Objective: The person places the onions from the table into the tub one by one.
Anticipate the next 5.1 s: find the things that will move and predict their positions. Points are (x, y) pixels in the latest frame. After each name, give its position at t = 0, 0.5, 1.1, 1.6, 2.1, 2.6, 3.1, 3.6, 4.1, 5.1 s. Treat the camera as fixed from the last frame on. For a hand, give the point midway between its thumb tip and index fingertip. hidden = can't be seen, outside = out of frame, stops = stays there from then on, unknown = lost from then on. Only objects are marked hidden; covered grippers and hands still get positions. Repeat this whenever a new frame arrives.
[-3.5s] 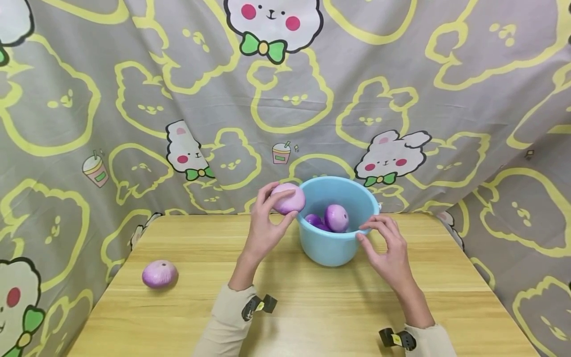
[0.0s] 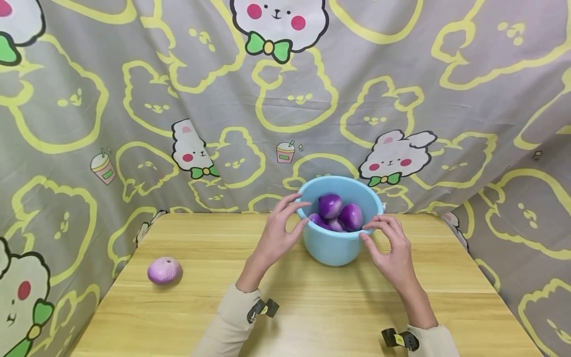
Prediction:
left hand: (310, 214) (301, 219) (288, 226) (279, 228) (264, 230) (255, 233) (247, 235) (235, 236) (225, 236) (205, 250)

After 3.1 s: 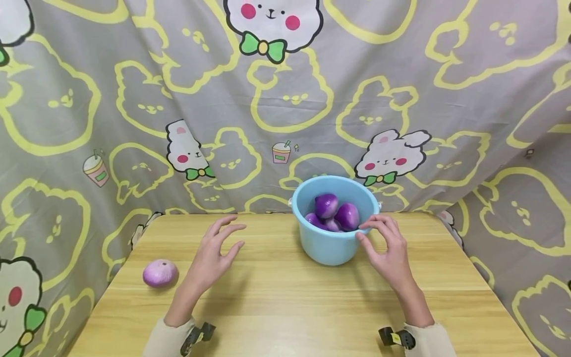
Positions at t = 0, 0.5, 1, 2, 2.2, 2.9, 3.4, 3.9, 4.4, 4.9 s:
purple onion: (160, 274) (160, 274) (160, 274) (160, 274) (160, 274) (160, 274) (164, 271) (165, 274) (165, 275) (169, 267)
left hand: (243, 237) (231, 237) (221, 237) (201, 252) (197, 255) (180, 259) (176, 265) (174, 270) (172, 272) (176, 264)

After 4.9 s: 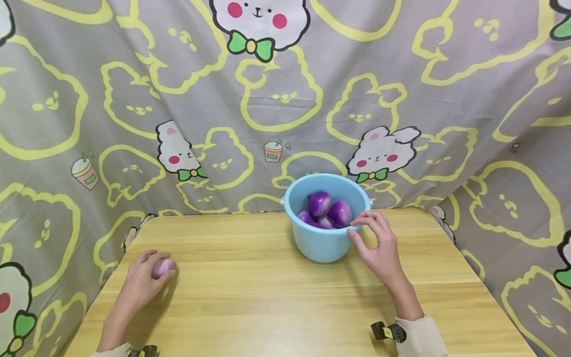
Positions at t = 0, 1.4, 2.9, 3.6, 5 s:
purple onion: (161, 269) (171, 246) (191, 235) (200, 230) (214, 222)
left hand: (169, 266) (179, 245) (198, 233) (208, 229) (223, 221)

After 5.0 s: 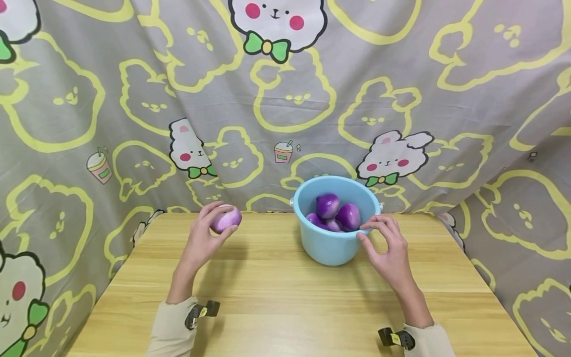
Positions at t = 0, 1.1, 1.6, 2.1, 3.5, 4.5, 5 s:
purple onion: (226, 220) (238, 216) (246, 215) (253, 214) (266, 211) (276, 207) (280, 204)
left hand: (234, 220) (247, 216) (254, 216) (262, 216) (276, 214) (286, 209) (290, 206)

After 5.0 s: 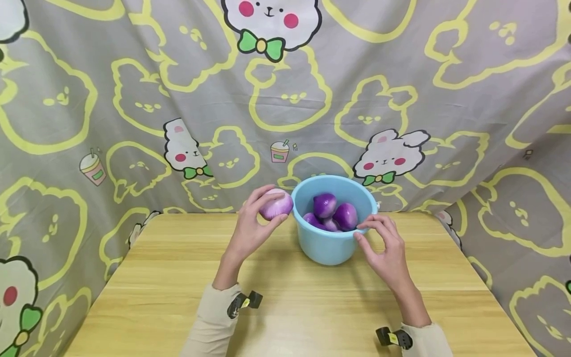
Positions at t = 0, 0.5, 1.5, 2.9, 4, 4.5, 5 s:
purple onion: (276, 204) (282, 203) (298, 199) (315, 206) (321, 211) (332, 225) (332, 225)
left hand: (286, 206) (292, 204) (309, 202) (328, 210) (334, 216) (332, 216) (320, 213)

